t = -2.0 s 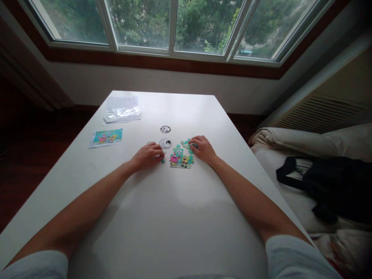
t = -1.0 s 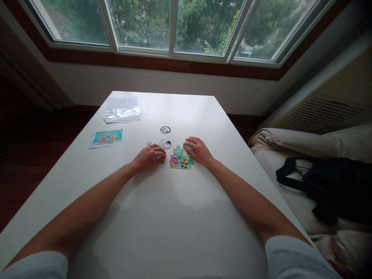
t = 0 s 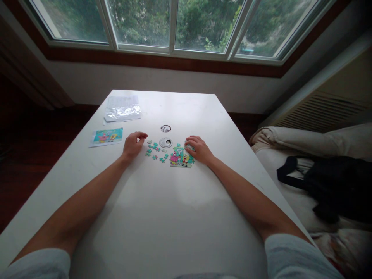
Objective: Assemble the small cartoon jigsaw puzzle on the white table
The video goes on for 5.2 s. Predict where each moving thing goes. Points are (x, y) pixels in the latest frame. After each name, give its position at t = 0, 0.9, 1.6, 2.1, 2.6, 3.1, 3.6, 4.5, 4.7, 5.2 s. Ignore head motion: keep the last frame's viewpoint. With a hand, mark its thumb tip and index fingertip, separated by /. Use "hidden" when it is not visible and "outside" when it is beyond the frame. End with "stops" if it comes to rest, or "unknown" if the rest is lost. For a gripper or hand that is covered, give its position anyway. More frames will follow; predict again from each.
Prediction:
pink and teal jigsaw piece: (155, 157) (155, 157) (155, 157) (159, 158) (166, 154) (170, 154) stops
left hand: (143, 139)/(147, 136) (151, 143)/(154, 144) (156, 157)/(154, 156) (157, 160)/(158, 158) (166, 154)/(166, 154) (171, 154)/(170, 154) stops
right hand: (187, 149)/(184, 146) (186, 149)/(184, 146) (186, 149)/(184, 146) (182, 155)/(180, 149) (179, 160)/(176, 152) stops

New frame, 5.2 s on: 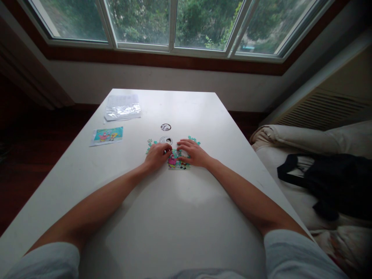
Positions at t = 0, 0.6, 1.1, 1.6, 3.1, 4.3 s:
left hand: (171, 152)/(172, 152) (171, 153)/(171, 153) (171, 153)/(170, 153) (166, 150)/(169, 150) (158, 149)/(162, 148) (160, 151)/(160, 150)

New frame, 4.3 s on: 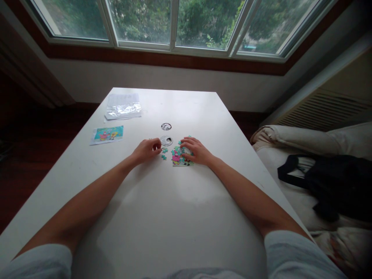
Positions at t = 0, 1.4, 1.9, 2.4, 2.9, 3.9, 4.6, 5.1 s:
teal jigsaw piece with pink marking: (159, 149) (170, 153) stops
left hand: (160, 150)/(160, 149) (170, 152)/(171, 153) (169, 153)/(171, 153) (170, 154)/(170, 154) (171, 154)/(170, 155) (167, 155)/(168, 150) (160, 146)/(160, 140) (161, 144)/(162, 136)
right hand: (183, 155)/(180, 149) (182, 155)/(180, 149) (182, 155)/(180, 149) (182, 155)/(179, 149) (182, 155)/(179, 149) (193, 141)/(190, 140) (191, 144)/(189, 138) (188, 147)/(184, 141)

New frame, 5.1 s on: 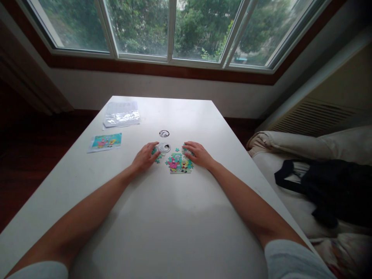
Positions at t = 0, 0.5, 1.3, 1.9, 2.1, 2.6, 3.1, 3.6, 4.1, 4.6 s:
left hand: (159, 152)/(160, 144) (148, 140)/(155, 140) (147, 140)/(155, 142) (161, 158)/(166, 157) (162, 159)/(166, 158) (173, 176)/(180, 168) (171, 171)/(176, 168) (170, 169)/(174, 167) stops
right hand: (186, 154)/(182, 148) (185, 157)/(179, 153) (186, 154)/(180, 151) (197, 147)/(191, 145) (199, 146)/(193, 145) (198, 146)/(192, 145) (198, 146)/(195, 146) (197, 157)/(198, 154) (197, 156)/(198, 155) (190, 154)/(189, 153)

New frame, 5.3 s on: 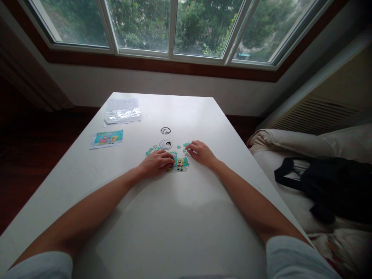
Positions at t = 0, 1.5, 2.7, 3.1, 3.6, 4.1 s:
pale green jigsaw piece: (186, 152) (188, 160) (187, 166) hidden hidden hidden
pale green jigsaw piece: hidden hidden (192, 155) (189, 157) (189, 159) (188, 162)
left hand: (172, 165)/(176, 165) (175, 174)/(183, 169) (179, 181)/(187, 171) stops
right hand: (188, 151)/(186, 151) (188, 162)/(188, 161) (193, 157)/(189, 156) (189, 159)/(187, 156) (190, 160)/(190, 159) (190, 162)/(188, 160)

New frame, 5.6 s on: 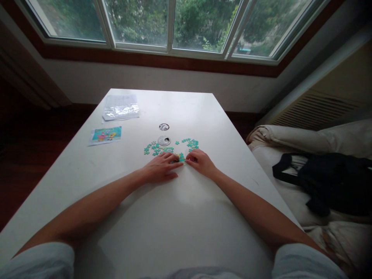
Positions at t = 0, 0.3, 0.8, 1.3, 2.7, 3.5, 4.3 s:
teal jigsaw piece: (184, 140) (184, 140) (184, 140) (184, 140) (183, 141) (181, 148) (179, 150)
left hand: (178, 176)/(184, 165) (176, 169)/(179, 155) stops
right hand: (186, 160)/(188, 162) (197, 149)/(195, 150) (198, 149)/(194, 145) (197, 146)/(194, 143) (183, 143)/(183, 143) (182, 147)/(182, 145) (180, 150)/(179, 149)

